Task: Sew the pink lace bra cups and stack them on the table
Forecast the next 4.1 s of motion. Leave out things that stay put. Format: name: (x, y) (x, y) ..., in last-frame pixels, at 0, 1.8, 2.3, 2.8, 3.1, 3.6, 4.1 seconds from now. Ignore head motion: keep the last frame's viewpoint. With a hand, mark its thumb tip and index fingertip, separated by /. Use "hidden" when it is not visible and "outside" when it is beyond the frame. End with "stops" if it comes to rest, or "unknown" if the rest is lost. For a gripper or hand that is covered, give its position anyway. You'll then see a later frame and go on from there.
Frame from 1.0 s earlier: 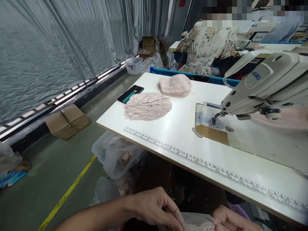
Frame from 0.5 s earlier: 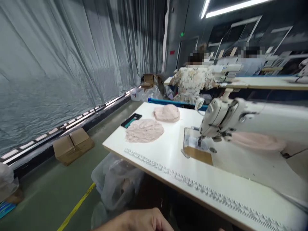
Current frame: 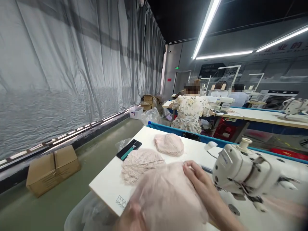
pink lace bra cup: (169, 200) (144, 165) (146, 165) (146, 168) stops
right hand: (184, 161)/(184, 172) (157, 159)/(156, 162) (161, 157)/(159, 159) (161, 170)/(160, 164) (162, 166)/(160, 164) (167, 161)/(162, 162) (164, 160)/(162, 162)

